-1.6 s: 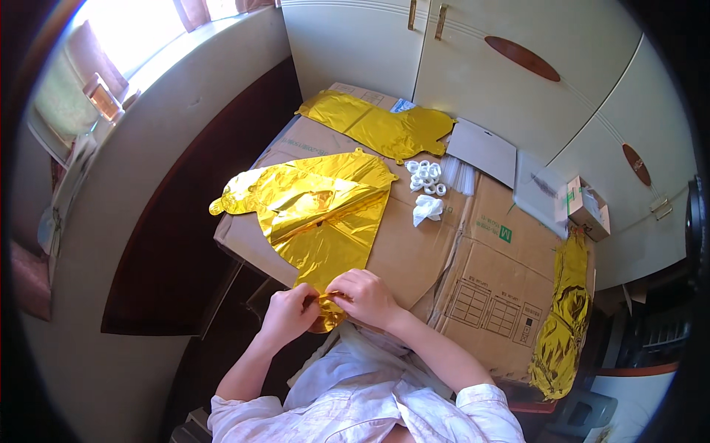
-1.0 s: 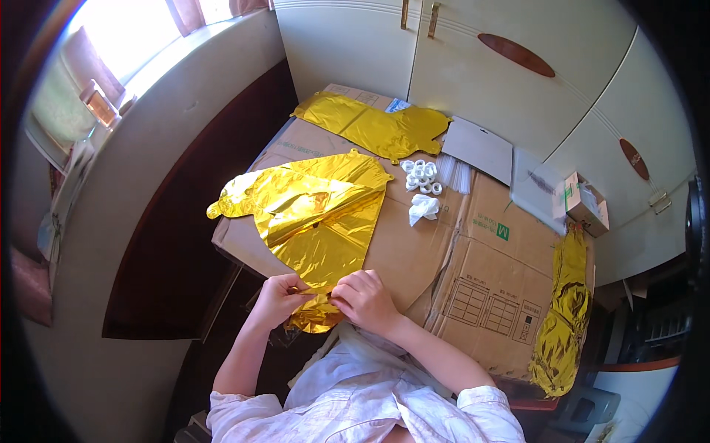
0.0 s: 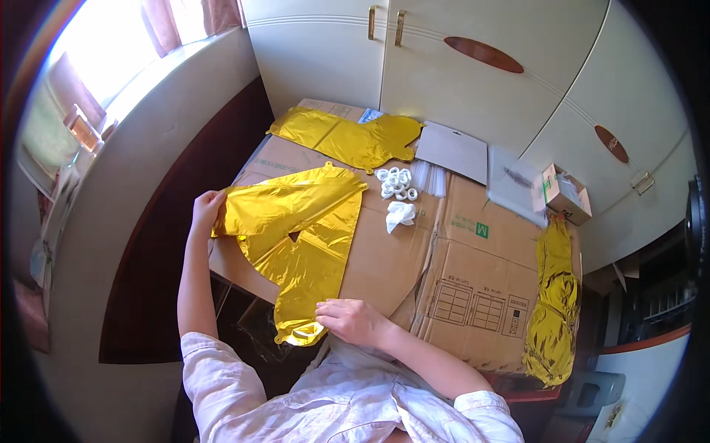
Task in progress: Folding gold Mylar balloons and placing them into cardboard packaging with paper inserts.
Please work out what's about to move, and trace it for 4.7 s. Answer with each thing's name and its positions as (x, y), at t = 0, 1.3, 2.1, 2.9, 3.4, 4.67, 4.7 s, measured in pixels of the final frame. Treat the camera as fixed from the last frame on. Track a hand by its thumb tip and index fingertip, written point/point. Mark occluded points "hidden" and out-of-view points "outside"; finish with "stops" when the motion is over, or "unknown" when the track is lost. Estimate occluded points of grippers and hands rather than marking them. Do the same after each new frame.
left hand: (222, 195)/(224, 199) (246, 238)/(245, 238) (202, 217)/(197, 214) (314, 335)/(306, 322) (318, 338)/(311, 326) (216, 214)/(217, 216) (224, 215)/(224, 215)
right hand: (329, 324)/(323, 319) (316, 338)/(303, 317) (331, 334)/(319, 322) (322, 320)/(326, 313) (325, 320)/(324, 315) (330, 329)/(325, 319) (331, 328)/(326, 318)

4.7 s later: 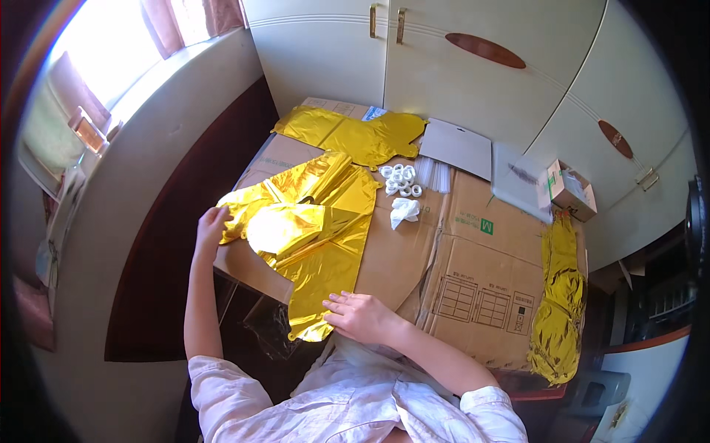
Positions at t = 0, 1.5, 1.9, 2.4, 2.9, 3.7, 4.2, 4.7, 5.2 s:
left hand: (232, 212)/(231, 211) (274, 204)/(269, 192) (321, 314)/(315, 308) (313, 317)/(310, 312) (245, 227)/(244, 228) (209, 241)/(198, 231) (319, 326)/(314, 316) (271, 253)/(270, 255) (201, 201)/(203, 205)
right hand: (337, 324)/(331, 314) (327, 316)/(334, 311) (326, 315)/(330, 310) (325, 318)/(325, 296) (332, 325)/(324, 299) (335, 335)/(325, 323) (328, 319)/(330, 312) (333, 327)/(328, 307) (323, 322)/(326, 283)

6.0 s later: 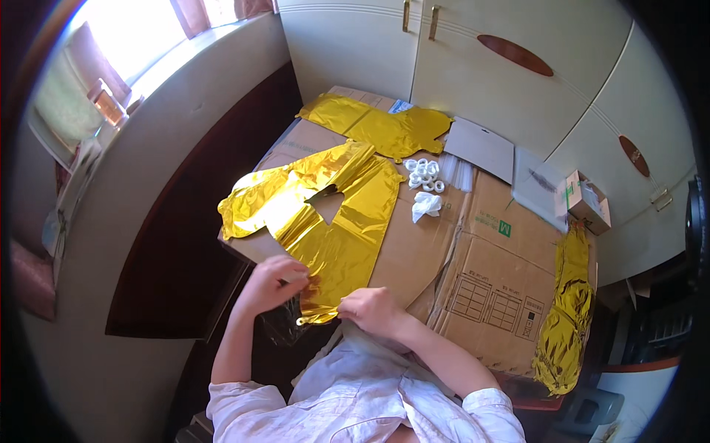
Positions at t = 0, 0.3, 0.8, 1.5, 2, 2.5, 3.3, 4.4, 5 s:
left hand: (301, 280)/(301, 271) (324, 322)/(323, 308) (323, 319)/(320, 309) (327, 322)/(319, 314) (319, 309)/(316, 302) (276, 219)/(275, 217) (219, 224)/(217, 227) (295, 273)/(294, 270) (221, 167)/(221, 170)
right hand: (344, 316)/(343, 311) (337, 310)/(342, 303) (334, 306)/(340, 301) (329, 307)/(335, 304) (334, 311)/(332, 280) (335, 313)/(337, 265) (336, 319)/(334, 283) (339, 309)/(346, 258) (335, 311)/(344, 265)

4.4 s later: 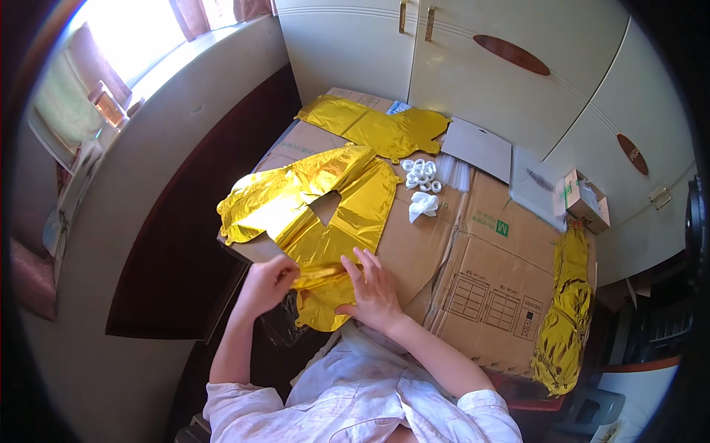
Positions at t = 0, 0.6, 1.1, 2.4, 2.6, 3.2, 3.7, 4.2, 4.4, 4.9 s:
left hand: (294, 273)/(293, 270) (222, 167)/(222, 171) (220, 241)/(216, 244) (322, 318)/(320, 303) (319, 318)/(313, 302) (324, 320)/(325, 313) (329, 325)/(328, 311) (330, 326)/(336, 319) stops
right hand: (338, 308)/(344, 257) (334, 311)/(342, 265) (341, 329)/(331, 297) (331, 303)/(335, 298) (333, 305)/(331, 299) (329, 305)/(331, 303) (326, 319)/(323, 313) (326, 300)/(326, 298) (334, 287)/(332, 285) (333, 315)/(329, 308)

